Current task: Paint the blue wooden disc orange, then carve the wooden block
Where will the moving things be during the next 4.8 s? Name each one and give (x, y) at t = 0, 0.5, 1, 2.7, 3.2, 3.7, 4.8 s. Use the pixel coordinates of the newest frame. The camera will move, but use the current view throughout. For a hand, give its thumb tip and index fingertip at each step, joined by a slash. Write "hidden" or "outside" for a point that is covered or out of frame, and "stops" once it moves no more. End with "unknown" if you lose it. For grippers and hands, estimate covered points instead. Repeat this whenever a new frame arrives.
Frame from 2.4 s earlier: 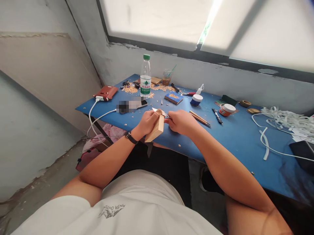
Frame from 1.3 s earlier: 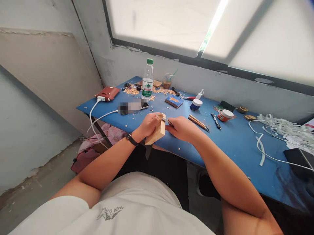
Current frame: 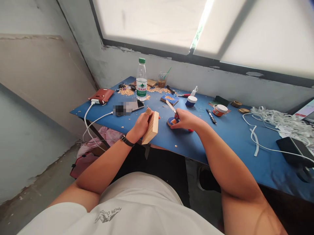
wooden block: (151, 127) (151, 128) (146, 124) (167, 102) (165, 103) (166, 107) (165, 110)
red-handled carving knife: (175, 112) (183, 100) (175, 108) (182, 103) (183, 106) (179, 105) (172, 111)
blue wooden disc with orange paint: (172, 122) (177, 108) hidden hidden hidden hidden hidden
left hand: (151, 103)/(157, 120) (154, 105)/(158, 120) (134, 93)/(150, 114) (159, 87)/(166, 90) (165, 101)/(162, 89) (162, 107)/(163, 99) (169, 117)/(177, 103)
right hand: (172, 126)/(175, 119) (175, 112)/(181, 106) (165, 108)/(172, 110) (177, 105)/(176, 103) (172, 104)/(177, 104) (170, 108)/(175, 109) (167, 112)/(172, 116)

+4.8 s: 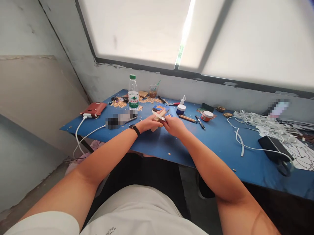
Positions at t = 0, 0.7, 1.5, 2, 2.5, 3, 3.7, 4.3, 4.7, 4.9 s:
left hand: (162, 126)/(168, 112) (165, 126)/(165, 111) (163, 111)/(162, 115) (163, 110)/(163, 114) (163, 111)/(162, 114) (162, 110)/(163, 116) (163, 108)/(163, 114) unknown

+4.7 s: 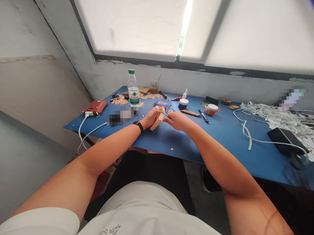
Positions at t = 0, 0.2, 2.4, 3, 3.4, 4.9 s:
wooden block: (158, 120) (157, 120) (162, 114) stops
left hand: (164, 107)/(161, 112) (164, 107)/(160, 111) (171, 123)/(169, 103) (171, 123)/(170, 104) (172, 123)/(170, 105) (172, 120)/(170, 105)

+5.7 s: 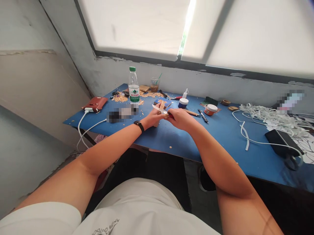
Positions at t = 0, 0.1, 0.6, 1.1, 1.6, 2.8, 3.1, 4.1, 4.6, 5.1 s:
wooden block: (160, 110) (161, 110) (162, 110) (162, 109) (163, 110) (157, 113) (157, 113) (155, 114) (151, 117) (150, 115)
red-handled carving knife: (166, 113) (166, 113) (167, 114) (167, 113) (168, 113) (163, 113) (165, 112) (165, 111) (166, 113) (164, 119)
left hand: (171, 115)/(169, 106) (171, 116)/(170, 105) (172, 118)/(169, 108) (172, 117)/(167, 111) (172, 117)/(168, 109) (165, 118)/(167, 112) unknown
right hand: (164, 118)/(168, 119) (165, 117)/(168, 119) (170, 116)/(168, 117) (170, 116)/(167, 117) (170, 116)/(169, 118) (164, 116)/(163, 115) (164, 113)/(165, 115) (164, 115)/(163, 112) (166, 116)/(165, 117) unknown

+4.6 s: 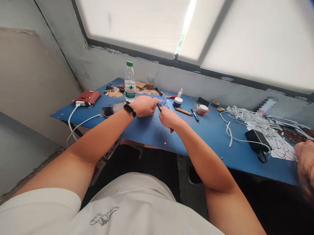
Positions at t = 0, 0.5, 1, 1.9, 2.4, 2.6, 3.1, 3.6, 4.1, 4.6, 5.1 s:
red-handled carving knife: (161, 111) (159, 117) (157, 122) (160, 111) (158, 108) (158, 108) (157, 107) (157, 107) (157, 107) (162, 107) (163, 113)
left hand: (152, 112)/(152, 107) (152, 107)/(151, 107) (151, 106)/(150, 106) (151, 108)/(149, 109) (152, 109)/(150, 109) (154, 109)/(150, 108) (154, 109)/(150, 108) (153, 110)/(151, 107) (150, 107)/(147, 106) (147, 104)/(147, 104) (154, 108)/(157, 103)

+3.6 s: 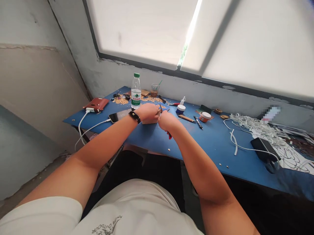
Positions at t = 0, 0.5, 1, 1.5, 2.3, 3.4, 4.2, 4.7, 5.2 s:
wooden block: (150, 120) (149, 117) (152, 117) (157, 119) (156, 120) (158, 118) stops
red-handled carving knife: (161, 114) (161, 113) (166, 114) (167, 120) (162, 122) (158, 124) (161, 122) stops
left hand: (157, 116)/(155, 114) (154, 113)/(151, 113) (152, 111)/(151, 111) (158, 115)/(161, 109) (160, 126)/(163, 110) (162, 128)/(162, 111) (164, 125)/(161, 113) unknown

